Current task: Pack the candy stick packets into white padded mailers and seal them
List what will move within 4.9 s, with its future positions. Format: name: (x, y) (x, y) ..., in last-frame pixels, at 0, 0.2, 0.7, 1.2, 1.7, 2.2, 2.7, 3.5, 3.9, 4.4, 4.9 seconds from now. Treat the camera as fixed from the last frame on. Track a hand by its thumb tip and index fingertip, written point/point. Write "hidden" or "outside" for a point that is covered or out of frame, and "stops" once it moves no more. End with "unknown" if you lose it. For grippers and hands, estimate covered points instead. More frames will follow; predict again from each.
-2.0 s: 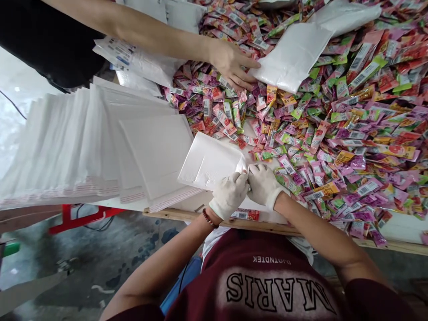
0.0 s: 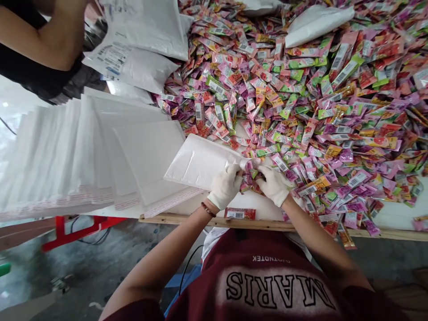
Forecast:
white padded mailer: (201, 164) (195, 165) (246, 172) (257, 155) (260, 149) (244, 167) (230, 165) (229, 167) (228, 166) (225, 163) (221, 158)
bunch of candy stick packets: (250, 177) (247, 164) (247, 146) (258, 139) (251, 145) hidden hidden hidden hidden hidden hidden
left hand: (240, 173)/(240, 175) (225, 159)/(223, 166) (225, 145)/(213, 156) (224, 134)/(221, 143) (211, 116)/(205, 128) (231, 162)/(231, 147) (245, 169)/(248, 155) (245, 179)/(251, 164) (244, 185)/(247, 179) (227, 214)/(227, 205) (215, 182)/(212, 185)
right hand: (259, 178)/(255, 172) (274, 157)/(270, 154) (271, 143)/(278, 152) (284, 123)/(288, 136) (285, 117)/(296, 130) (273, 194)/(268, 192) (244, 194)/(242, 195) (306, 235)/(304, 239) (271, 204)/(264, 198) (262, 196)/(254, 191) (253, 170)/(254, 171)

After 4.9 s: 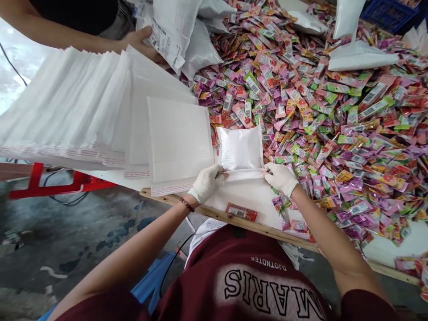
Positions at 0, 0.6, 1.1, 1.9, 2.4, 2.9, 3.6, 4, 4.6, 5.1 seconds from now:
white padded mailer: (241, 153) (232, 76) (202, 33) stops
bunch of candy stick packets: hidden hidden (266, 173) (280, 173) (281, 175) (287, 169) (263, 156) (259, 148) (249, 151) (259, 182)
left hand: (227, 175)/(223, 177) (231, 89)/(226, 79) (262, 184)/(266, 165) (268, 161)/(273, 156) (273, 176)/(281, 173) (291, 167)/(287, 159) (235, 158)/(242, 154) (244, 152)/(243, 146) unknown
right hand: (264, 174)/(265, 175) (295, 164)/(296, 156) (265, 194)/(266, 179) (304, 178)/(302, 175) (290, 176)/(291, 172) (296, 184)/(285, 175) (278, 165)/(281, 158) (286, 159)/(284, 151) (298, 173)/(294, 167) (282, 197)/(276, 193)

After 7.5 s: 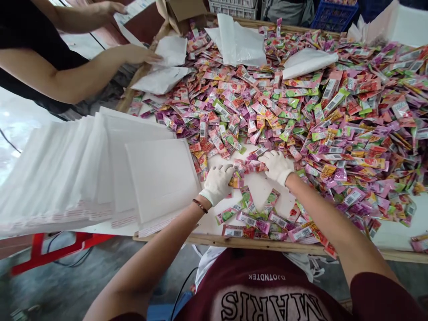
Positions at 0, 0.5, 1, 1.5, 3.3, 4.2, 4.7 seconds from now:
bunch of candy stick packets: (244, 171) (233, 169) (248, 169) (215, 183) (226, 164) (244, 184) (249, 186)
left hand: (229, 186)/(235, 173) (229, 175)/(225, 176) (239, 183)/(239, 172) (208, 194)/(206, 189) (225, 171)/(221, 171) (236, 188)/(239, 183) (170, 204)/(176, 198)
right hand: (265, 170)/(259, 162) (265, 163)/(259, 160) (261, 167)/(256, 158) (259, 178)/(258, 166) (230, 167)/(239, 170) (235, 188)/(235, 185) unknown

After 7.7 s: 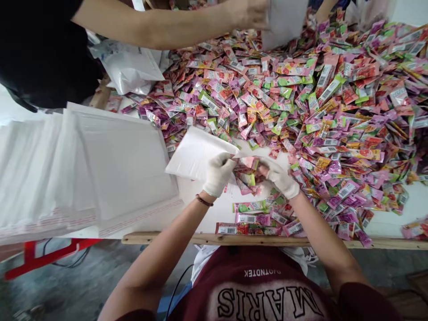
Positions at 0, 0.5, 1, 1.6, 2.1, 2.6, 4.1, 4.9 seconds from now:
white padded mailer: (199, 157) (237, 183) (248, 176) (222, 155) (233, 163) (227, 169) (224, 167) (217, 164)
bunch of candy stick packets: (247, 173) (251, 145) (245, 139) (242, 180) hidden hidden hidden hidden
left hand: (237, 163)/(236, 166) (229, 148)/(226, 156) (220, 135)/(214, 144) (238, 154)/(231, 158) (251, 188)/(251, 187) (247, 173)/(249, 162) (241, 211)/(238, 196) (224, 191)/(216, 193)
right hand: (259, 170)/(253, 162) (267, 147)/(273, 156) (271, 129)/(290, 139) (268, 169)/(276, 183) unknown

